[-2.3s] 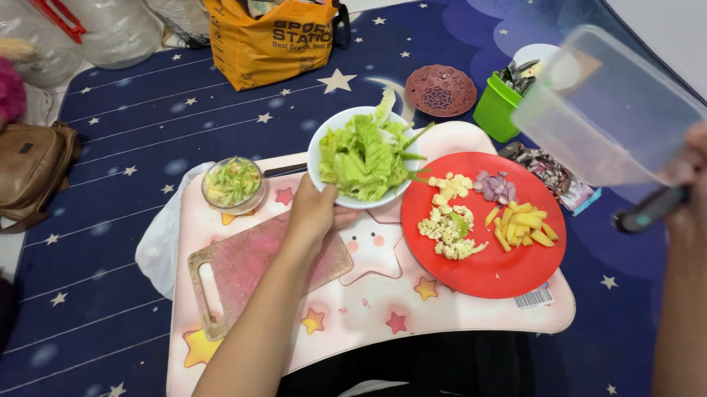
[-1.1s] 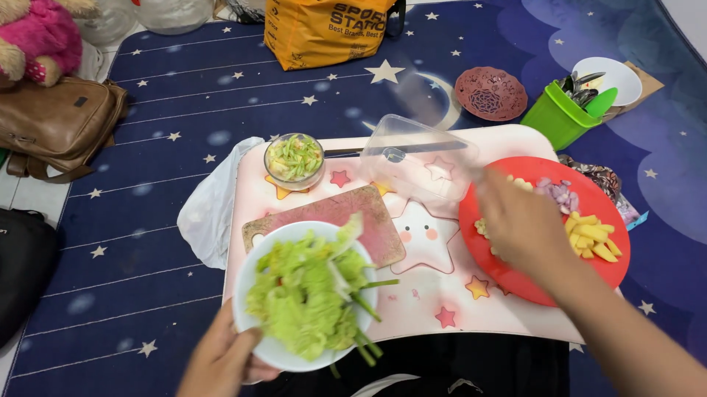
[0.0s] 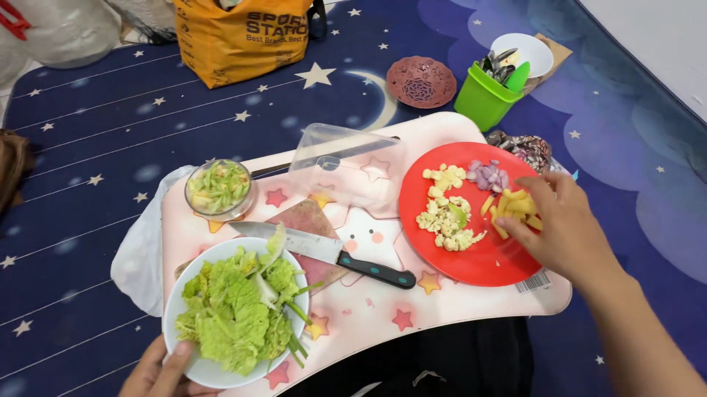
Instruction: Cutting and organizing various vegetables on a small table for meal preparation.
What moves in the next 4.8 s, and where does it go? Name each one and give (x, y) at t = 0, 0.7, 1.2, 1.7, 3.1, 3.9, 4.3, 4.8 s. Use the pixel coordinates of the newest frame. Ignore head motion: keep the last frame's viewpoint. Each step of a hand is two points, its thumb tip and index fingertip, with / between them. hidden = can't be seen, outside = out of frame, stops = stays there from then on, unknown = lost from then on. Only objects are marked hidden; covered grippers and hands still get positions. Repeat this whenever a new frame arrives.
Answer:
yellow potato pieces: (514, 212) (494, 220) (533, 214) (557, 206) (363, 189) stops
left hand: (185, 339)/(189, 326) (317, 319)/(301, 282) (496, 224)/(492, 221) (503, 228)/(498, 226) (520, 222)/(525, 210) (520, 236)/(530, 212) (395, 168)/(390, 134) (497, 216)/(497, 211)
right hand: (498, 221)/(516, 185) (501, 234)/(496, 220) (520, 218)/(517, 205) (540, 197)/(542, 188) (518, 152)/(512, 134) (540, 243)/(544, 240) (529, 243)/(527, 232) (564, 191)/(554, 186)

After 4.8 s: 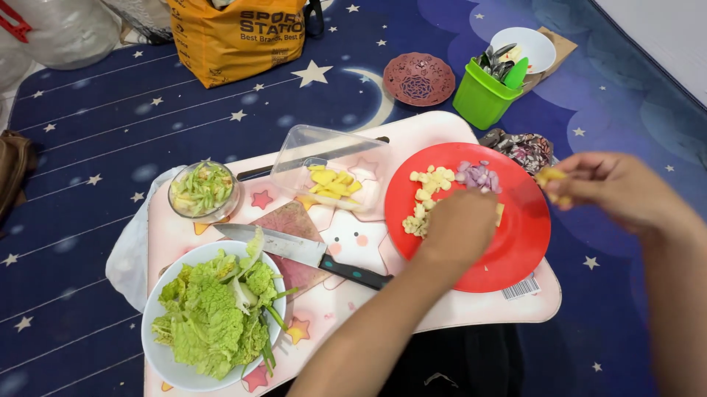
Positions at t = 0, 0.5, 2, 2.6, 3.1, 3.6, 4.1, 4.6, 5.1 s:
clear plastic container: (330, 169) (330, 169) (370, 114) (455, 117) (474, 133) (460, 141) stops
red plate: (467, 217) (467, 217) (445, 220) (374, 201) stops
yellow potato pieces: (334, 183) (334, 183) (376, 130) (448, 135) (467, 148) (433, 166) stops
green lettuce leaves: (215, 313) (215, 313) (215, 313) (215, 313) (215, 313) (215, 313) (205, 322) (209, 269) (418, 200)
left hand: (484, 212)/(484, 207) (463, 234)/(459, 196) (380, 146)/(373, 143) (455, 162)/(459, 158) (478, 201)/(483, 172) (205, 341)/(181, 303) (220, 366)/(178, 336) (135, 350)/(127, 315) (174, 360)/(192, 329)
right hand: (554, 186)/(545, 182) (447, 125)/(441, 122) (502, 194)/(497, 184) (507, 138)/(484, 147) (518, 137)/(510, 137) (443, 197)/(443, 174) (223, 310)/(186, 300) (246, 235)/(227, 230) (436, 196)/(434, 189)

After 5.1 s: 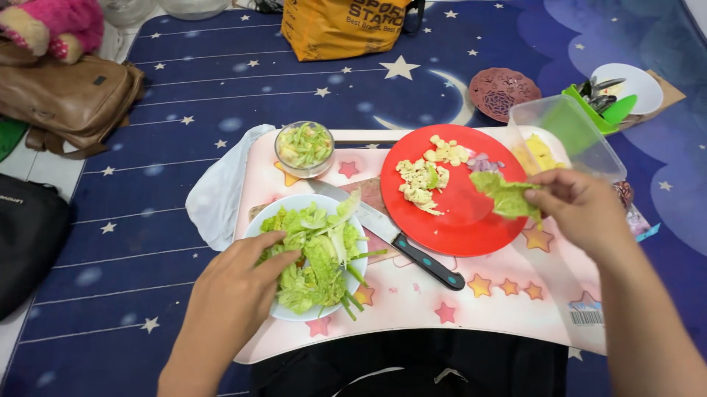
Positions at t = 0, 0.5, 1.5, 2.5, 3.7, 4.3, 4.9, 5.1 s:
green lettuce leaves: (506, 195) (486, 207) (485, 205) (481, 201) (464, 204) (321, 227) (515, 169) (512, 189)
left hand: (274, 276)/(293, 254) (276, 274)/(278, 253) (346, 245)/(330, 225) (274, 253)/(265, 227) (302, 274)/(291, 265) (288, 243)/(280, 207) (498, 181)/(494, 140) (495, 198)/(502, 165)
right hand: (528, 195)/(526, 188) (511, 204)/(517, 195) (372, 248)/(355, 225) (489, 227)/(484, 207) (328, 277)/(298, 254) (313, 218)/(313, 209) (512, 159)/(508, 152) (508, 190)/(507, 180)

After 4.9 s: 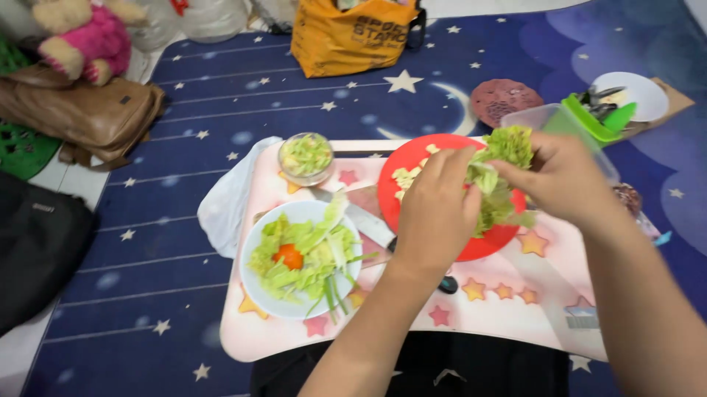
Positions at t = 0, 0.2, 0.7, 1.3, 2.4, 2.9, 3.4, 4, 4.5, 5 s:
green lettuce leaves: (497, 176) (498, 197) (481, 213) (460, 214) (428, 219) stops
bunch of green onions: (334, 283) (334, 283) (334, 283) (334, 283) (334, 283) (334, 283) (334, 283) (322, 281) (323, 278) (308, 272)
left hand: (473, 188)/(466, 149) (476, 205)/(481, 172) (459, 228)/(460, 200) (447, 251)/(439, 213) (236, 248)/(236, 214) (286, 299)/(255, 218) (254, 277)/(247, 244) (290, 253)/(307, 225) (299, 263)/(310, 215) (266, 255)/(265, 226)
right hand: (492, 167)/(489, 160) (494, 198)/(493, 188) (491, 230)/(505, 203) (474, 244)/(463, 225) (465, 214)/(456, 203) (326, 273)/(301, 219) (319, 265)/(292, 245) (325, 215)/(321, 202) (337, 210)/(333, 197) (308, 235)/(303, 208)

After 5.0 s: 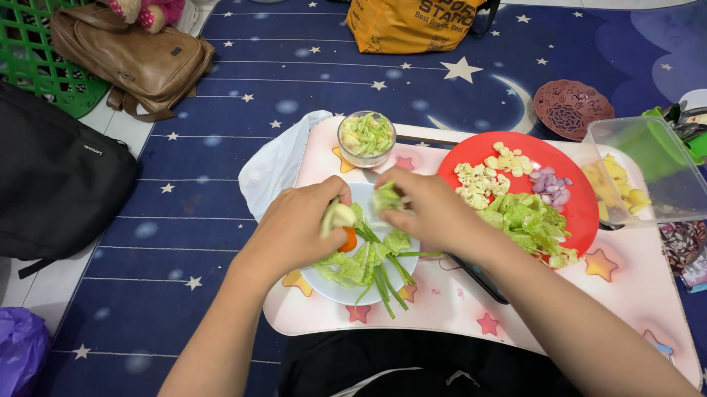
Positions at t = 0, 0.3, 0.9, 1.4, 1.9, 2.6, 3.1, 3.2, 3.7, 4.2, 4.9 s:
bunch of green onions: (373, 259) (378, 265) (370, 238) (375, 235) (407, 226) (389, 198) (370, 184) (350, 164) (268, 175) (276, 183) (341, 191)
left hand: (342, 236)/(343, 207) (345, 242)/(354, 219) (369, 257)/(353, 195) (332, 201)/(335, 198) (409, 253)/(412, 215) (346, 229)/(347, 212) (381, 202)/(378, 185) (360, 193)/(365, 189) (290, 190)/(303, 188) (295, 200)/(309, 197) (349, 221)/(355, 215)
right hand: (379, 222)/(377, 193) (390, 241)/(400, 211) (333, 312)/(389, 277) (400, 267)/(397, 258) (433, 233)/(412, 215) (408, 169)/(396, 158) (373, 164)/(359, 156) (358, 154)/(335, 110) (391, 272)/(384, 259) (385, 216)/(375, 197) (350, 184)/(348, 183)

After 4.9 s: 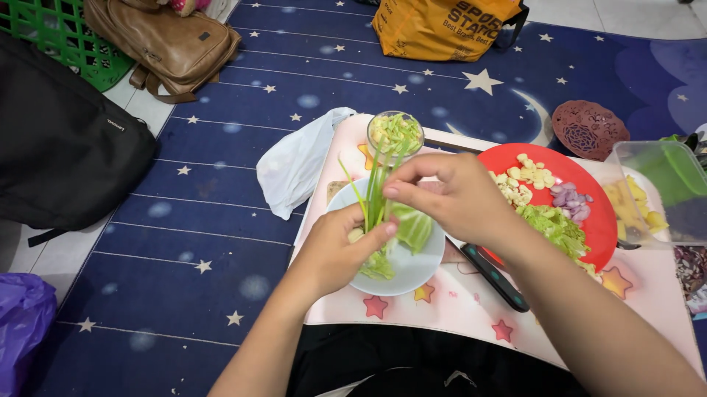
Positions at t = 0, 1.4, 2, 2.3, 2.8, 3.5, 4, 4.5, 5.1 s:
green lettuce leaves: (555, 233) (555, 233) (555, 233) (555, 233) (575, 232) (563, 238) (612, 195) (388, 232) (401, 237)
bunch of green onions: (374, 193) (328, 189) (305, 200) (302, 201) (319, 209) (321, 213) (295, 209) (312, 215) (281, 206)
small tomato: hidden (371, 198) (346, 202) (344, 202) (359, 210) (361, 217) (335, 207) (349, 219) (323, 204)
left hand: (390, 224)/(392, 218) (350, 199)/(365, 206) (323, 204)/(341, 208) (323, 204)/(341, 210) (337, 214)/(354, 220) (340, 221)/(358, 228) (316, 215)/(332, 218) (337, 225)/(351, 229) (305, 213)/(322, 218)
right hand: (395, 186)/(391, 186) (409, 233)/(401, 182) (404, 266)/(385, 229) (411, 235)/(407, 214) (538, 254)/(571, 211) (558, 266)/(565, 235) (611, 223)/(588, 183) (406, 256)/(381, 221) (440, 218)/(441, 215)

